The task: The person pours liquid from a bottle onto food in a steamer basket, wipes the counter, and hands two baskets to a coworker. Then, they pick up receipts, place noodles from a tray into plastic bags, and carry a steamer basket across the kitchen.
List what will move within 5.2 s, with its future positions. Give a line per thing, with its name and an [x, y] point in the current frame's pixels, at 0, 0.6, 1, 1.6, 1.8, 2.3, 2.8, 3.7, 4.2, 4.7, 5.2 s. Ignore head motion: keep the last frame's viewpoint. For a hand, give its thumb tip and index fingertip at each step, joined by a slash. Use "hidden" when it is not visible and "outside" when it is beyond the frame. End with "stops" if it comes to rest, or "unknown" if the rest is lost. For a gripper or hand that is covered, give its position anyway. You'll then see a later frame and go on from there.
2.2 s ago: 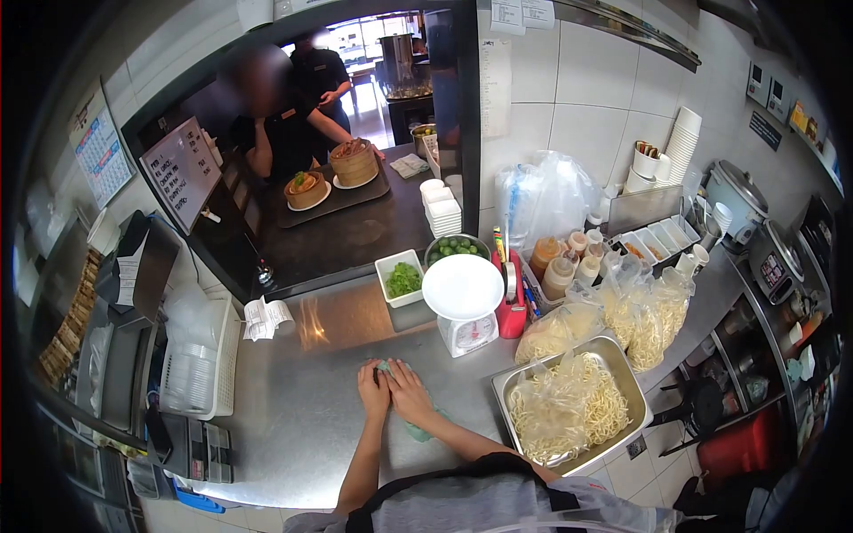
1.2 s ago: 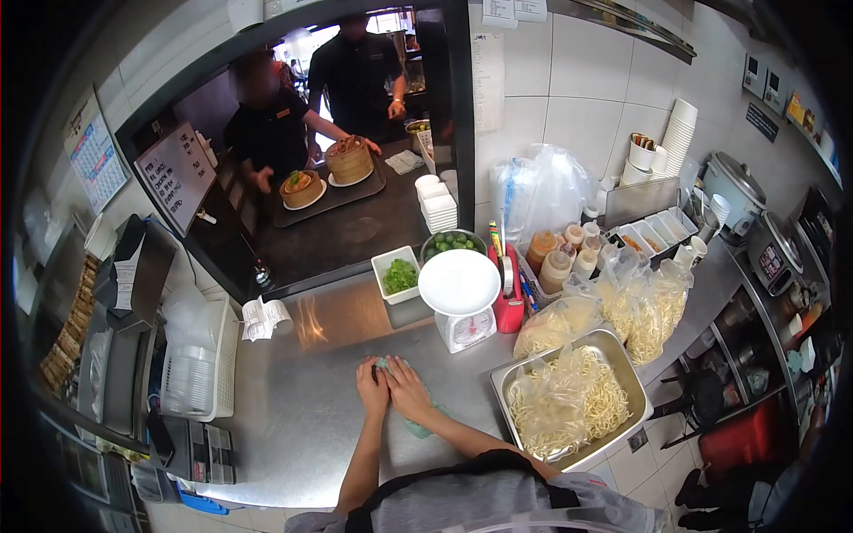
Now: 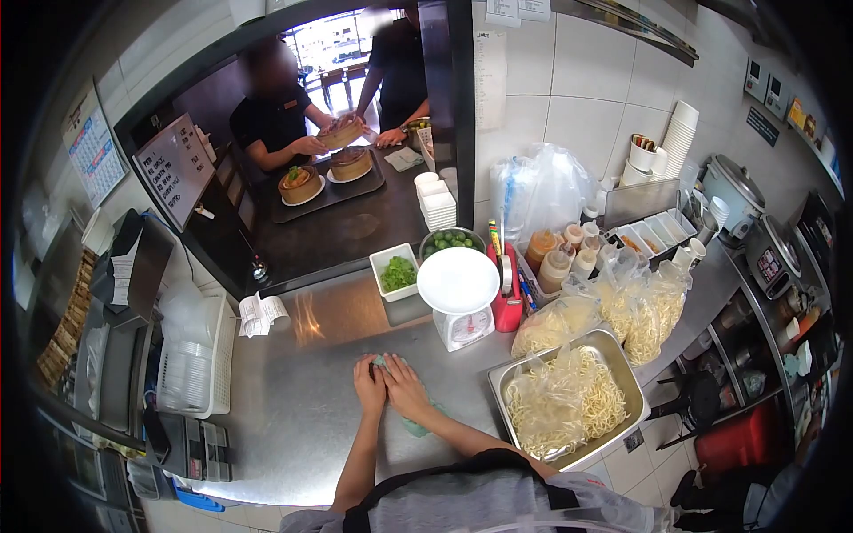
green cleaning cloth: hidden [402, 398] [404, 398] [404, 396] [403, 393] [406, 393] [410, 393] [448, 409] [466, 431] [468, 402] [465, 402]

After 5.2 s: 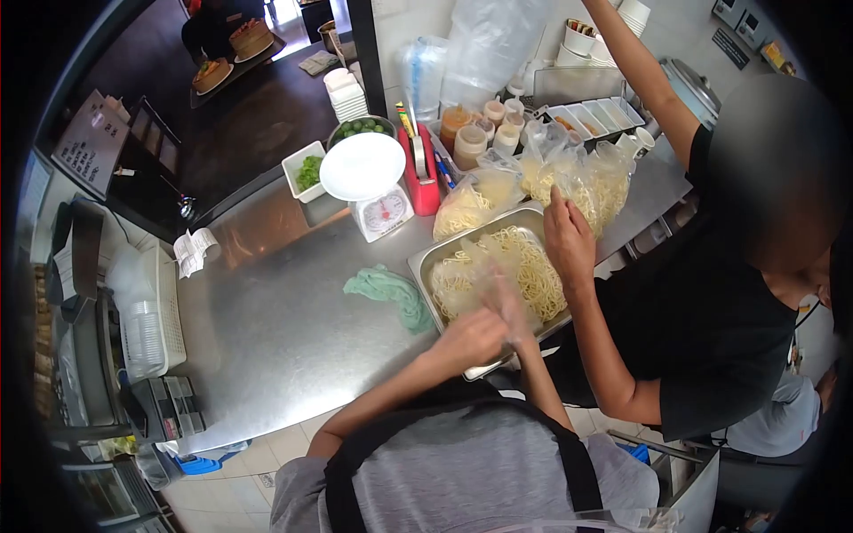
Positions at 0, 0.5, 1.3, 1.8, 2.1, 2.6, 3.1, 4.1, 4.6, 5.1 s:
small clear plastic bag: hidden hidden hidden hidden [428, 82] [423, 56] [433, 226] [529, 320] [521, 301] [521, 302]
left hand: [494, 337]/[500, 330] [503, 377]/[506, 371] [390, 302]/[394, 282] [435, 22]/outside [436, 40]/[425, 33] outside [434, 21]/outside outside outside [502, 47]/[527, 30]
right hand: [482, 300]/[491, 272] [530, 289]/[530, 263] [508, 284]/[521, 255] [480, 312]/[503, 266] [503, 309]/[541, 269] [485, 284]/[523, 237] [447, 286]/[475, 236] [526, 350]/[555, 325] [521, 329]/[546, 303] [526, 331]/[542, 301]

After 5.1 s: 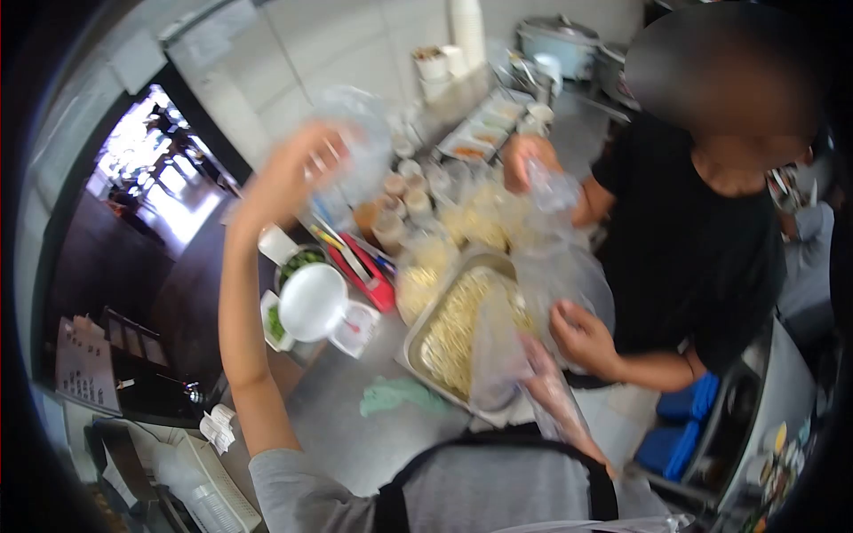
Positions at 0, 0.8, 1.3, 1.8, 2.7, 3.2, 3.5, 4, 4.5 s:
small clear plastic bag: [496, 349] [361, 397] [369, 411] [376, 405] [399, 411] [455, 390] [459, 375] [461, 328] [441, 327]
handful of yellow noodles: hidden [477, 333] [466, 322] [490, 345] [491, 298] [430, 188] [410, 172] [415, 238] [450, 317]
left hand: [336, 168]/[347, 136] [353, 422]/[334, 394] [362, 438]/[347, 408] [367, 435]/[350, 398] [371, 433]/[372, 385] [425, 402]/[440, 354] [439, 390]/[453, 344] [447, 321]/[450, 288] [442, 342]/[450, 294]
right hand: [513, 371]/[515, 336] [484, 339]/[477, 315] [478, 314]/[474, 295] [503, 346]/[505, 331] [455, 283]/[443, 174] [508, 367]/[491, 308] [526, 390]/[516, 334] [493, 335]/[481, 256] [461, 325]/[453, 301]

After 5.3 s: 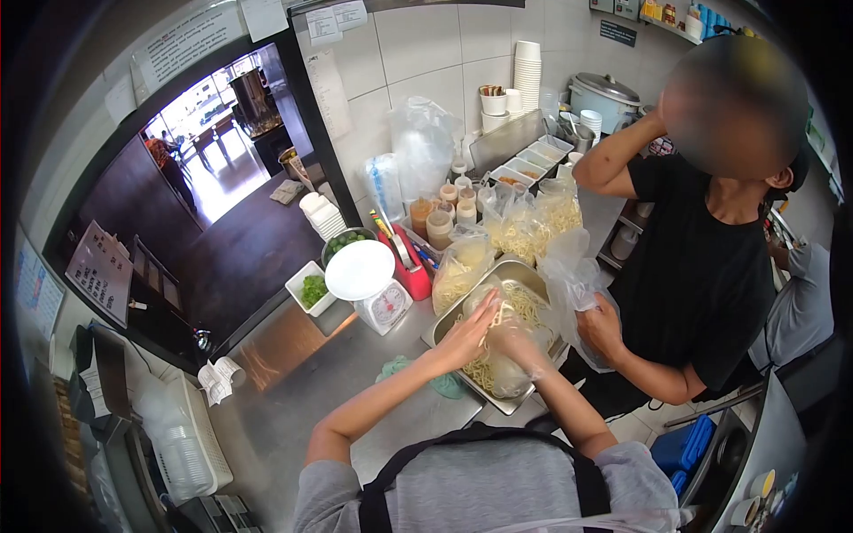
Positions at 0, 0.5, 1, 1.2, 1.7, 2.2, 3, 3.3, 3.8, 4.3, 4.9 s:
small clear plastic bag: [496, 333] [477, 328] [477, 316] [473, 308] [466, 313] [464, 312] [453, 319] [423, 293] [358, 250] [396, 263] [367, 251]
handful of yellow noodles: [496, 326] [477, 324] [479, 312] [472, 306] [467, 307] [464, 320] [453, 327] [425, 302] [356, 258] [384, 277] [367, 256]
left hand: [477, 343]/[497, 298] [480, 342]/[481, 293] [468, 323]/[468, 276] [464, 322]/[463, 279] [451, 320]/[453, 272] [446, 312]/[448, 260] [431, 308]/[434, 263] [391, 278]/[397, 231] [344, 230]/[355, 203] [412, 257]/[416, 235] [361, 243]/[350, 210]
right hand: [490, 332]/[488, 314] [487, 324]/[485, 310] [489, 326]/[498, 274] [489, 308]/[490, 258] [492, 311]/[485, 279] [460, 294]/[456, 268] [440, 274]/[437, 259] [493, 255]/[497, 225] [515, 323]/[519, 304] [529, 337]/[535, 323] [521, 320]/[523, 315]

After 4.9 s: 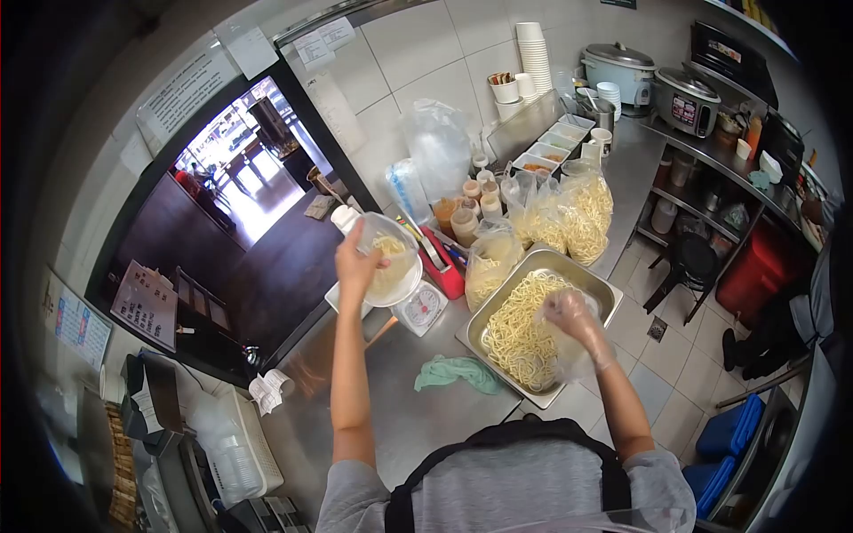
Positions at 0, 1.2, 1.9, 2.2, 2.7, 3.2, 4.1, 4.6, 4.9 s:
small clear plastic bag: [386, 260] [486, 318] [376, 257] [405, 267] [426, 262] [421, 255] [628, 170] [616, 174] [616, 174]
handful of yellow noodles: [388, 264] [488, 324] [378, 266] [403, 274] [422, 269] [420, 257] [628, 183] [619, 182] [619, 182]
left hand: [380, 252]/[366, 223] [470, 313]/[469, 273] [360, 236]/[359, 210] [401, 252]/[401, 229] [444, 272]/[435, 248] [433, 256]/[420, 244] [621, 161]/[609, 146] [590, 172]/[584, 167] [434, 160]/[434, 154]
right hand: [550, 312]/[552, 306] [462, 236]/[452, 221] [554, 288]/[553, 267] [579, 304]/[577, 293] [586, 327]/[585, 320] [657, 265]/[650, 261] [682, 239]/[675, 242] [655, 250]/[645, 240] [606, 270]/[590, 256]

